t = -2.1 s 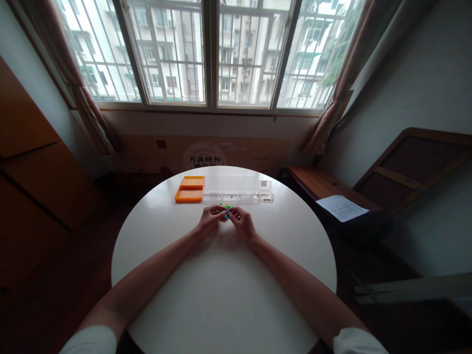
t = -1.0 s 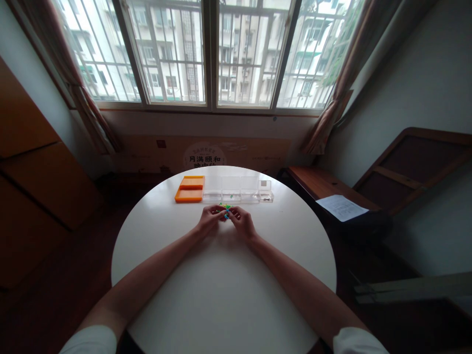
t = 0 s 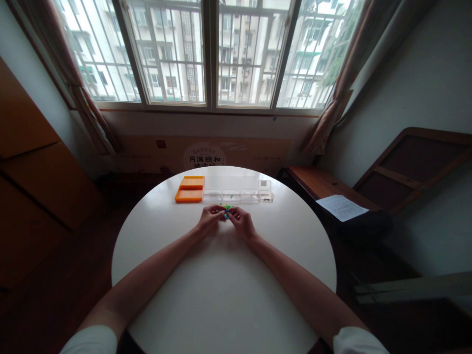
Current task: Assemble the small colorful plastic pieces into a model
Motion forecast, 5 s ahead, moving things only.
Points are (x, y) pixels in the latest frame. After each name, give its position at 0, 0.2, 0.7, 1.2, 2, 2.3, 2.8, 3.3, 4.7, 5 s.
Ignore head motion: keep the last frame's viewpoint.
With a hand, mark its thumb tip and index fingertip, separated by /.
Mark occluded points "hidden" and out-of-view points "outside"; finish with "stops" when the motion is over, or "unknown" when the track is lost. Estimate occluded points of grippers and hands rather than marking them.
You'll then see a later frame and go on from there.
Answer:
small teal plastic piece: (228, 210) (228, 210) (228, 211) (229, 210) (241, 197) (252, 194) stops
right hand: (228, 214)/(227, 212) (228, 214)/(227, 212) (229, 213)/(227, 212) (230, 211)/(229, 210) (241, 199)/(240, 197) (238, 211)/(236, 208) (239, 215)/(233, 212) (239, 214)/(236, 213) (230, 214)/(229, 211) (231, 213)/(229, 211)

